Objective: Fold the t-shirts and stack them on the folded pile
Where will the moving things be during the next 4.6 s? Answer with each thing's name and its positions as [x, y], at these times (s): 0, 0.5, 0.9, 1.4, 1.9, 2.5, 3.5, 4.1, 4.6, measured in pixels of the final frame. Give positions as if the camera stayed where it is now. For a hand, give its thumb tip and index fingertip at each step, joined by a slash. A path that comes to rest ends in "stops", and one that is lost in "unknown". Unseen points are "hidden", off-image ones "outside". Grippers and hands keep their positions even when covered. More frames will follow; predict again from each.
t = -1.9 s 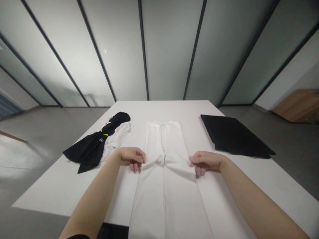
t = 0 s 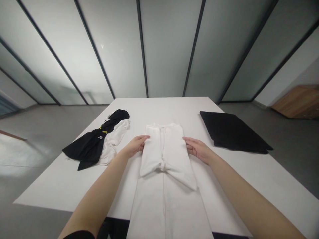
long white garment: [166, 177] [166, 179] [166, 178] [166, 176] [165, 171] [167, 175] [164, 162] [164, 170] [164, 169]
left hand: [149, 138]/[150, 138] [150, 138]/[147, 140] [147, 128]/[146, 133] [146, 126]/[148, 128] [138, 117]/[143, 124] unknown
right hand: [185, 143]/[182, 139] [183, 141]/[187, 143] [185, 132]/[187, 137] [181, 127]/[173, 130] [185, 114]/[180, 121] [177, 131]/[177, 130] [186, 115]/[179, 118] [172, 139]/[172, 146] unknown

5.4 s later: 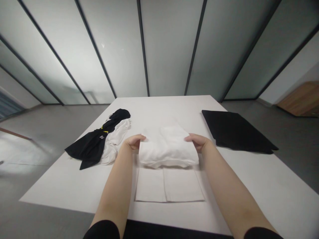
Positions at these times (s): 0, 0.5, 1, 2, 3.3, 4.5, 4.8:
long white garment: [168, 161] [165, 157] [163, 146] [163, 137] [164, 138] stops
left hand: [148, 137]/[151, 137] [151, 136]/[151, 136] [145, 137]/[141, 131] [147, 132]/[144, 126] [151, 140]/[152, 142] [151, 145]/[150, 146] [150, 148]/[150, 149]
right hand: [181, 141]/[176, 138] [176, 138]/[172, 137] [178, 138]/[174, 130] [178, 130]/[178, 126] [182, 143]/[180, 139] [183, 146]/[181, 144] [185, 148]/[182, 146]

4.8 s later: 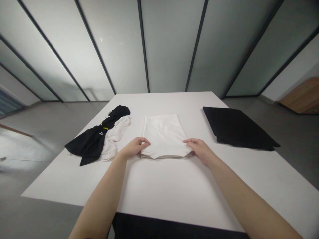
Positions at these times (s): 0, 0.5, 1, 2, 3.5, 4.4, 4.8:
long white garment: [164, 136] [164, 137] [164, 138] [165, 139] [165, 137] [171, 157] [172, 158]
left hand: [150, 145]/[149, 146] [147, 150]/[145, 146] [143, 147]/[142, 145] [158, 146]/[159, 138] [165, 150]/[165, 141] [170, 153]/[171, 157] [156, 137]/[161, 137]
right hand: [185, 145]/[182, 143] [185, 147]/[183, 144] [184, 150]/[184, 148] [181, 143]/[179, 140] [169, 153]/[166, 143] [175, 155]/[176, 160] [176, 143]/[175, 143]

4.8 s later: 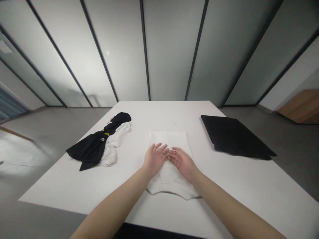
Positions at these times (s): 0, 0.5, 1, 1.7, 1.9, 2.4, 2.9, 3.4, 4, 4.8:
left hand: [155, 143]/[160, 143] [151, 141]/[155, 141] [165, 156]/[165, 148] [154, 146]/[154, 141] [153, 145]/[154, 140] [153, 147]/[154, 143] [150, 148]/[151, 144] [150, 148]/[151, 145] stops
right hand: [175, 150]/[174, 150] [180, 146]/[176, 144] [168, 161]/[166, 150] [182, 148]/[179, 144] [184, 147]/[181, 142] [184, 147]/[182, 142] [186, 149]/[183, 144] [185, 149]/[182, 146] stops

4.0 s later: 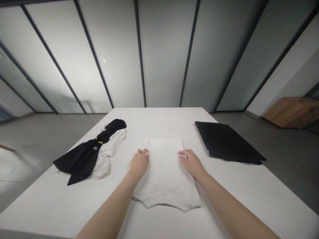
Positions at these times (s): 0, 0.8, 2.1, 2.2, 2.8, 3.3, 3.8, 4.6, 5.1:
long white garment: [165, 172] [165, 173] [164, 174] [165, 177] [166, 190] stops
left hand: [146, 156]/[147, 153] [148, 157]/[148, 152] [143, 157]/[145, 151] [142, 159]/[145, 154] [163, 168]/[168, 162] [163, 167]/[163, 155] [158, 158]/[155, 149] [148, 153]/[146, 146] [144, 150]/[141, 146]
right hand: [181, 156]/[178, 154] [181, 156]/[178, 154] [181, 160]/[177, 154] [182, 164]/[177, 159] [170, 167]/[167, 169] [165, 168]/[163, 157] [172, 160]/[173, 150] [179, 155]/[179, 148] [181, 151]/[181, 145]

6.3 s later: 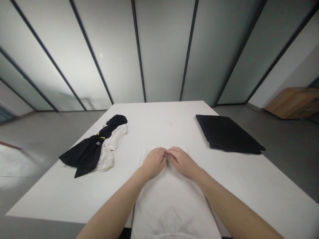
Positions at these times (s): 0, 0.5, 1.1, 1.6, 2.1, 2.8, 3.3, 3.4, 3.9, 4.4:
left hand: [164, 157]/[166, 151] [164, 156]/[162, 146] [157, 151]/[154, 143] [144, 148]/[141, 149] [144, 147]/[143, 151] [148, 146]/[146, 144] [148, 144]/[144, 141] [148, 144]/[144, 140] [145, 146]/[144, 138] [145, 147]/[144, 144]
right hand: [170, 155]/[165, 153] [167, 156]/[166, 147] [174, 152]/[174, 144] [182, 148]/[181, 145] [185, 150]/[187, 153] [183, 150]/[179, 144] [183, 149]/[180, 143] [183, 149]/[181, 143] [185, 146]/[183, 141] [182, 147]/[185, 144]

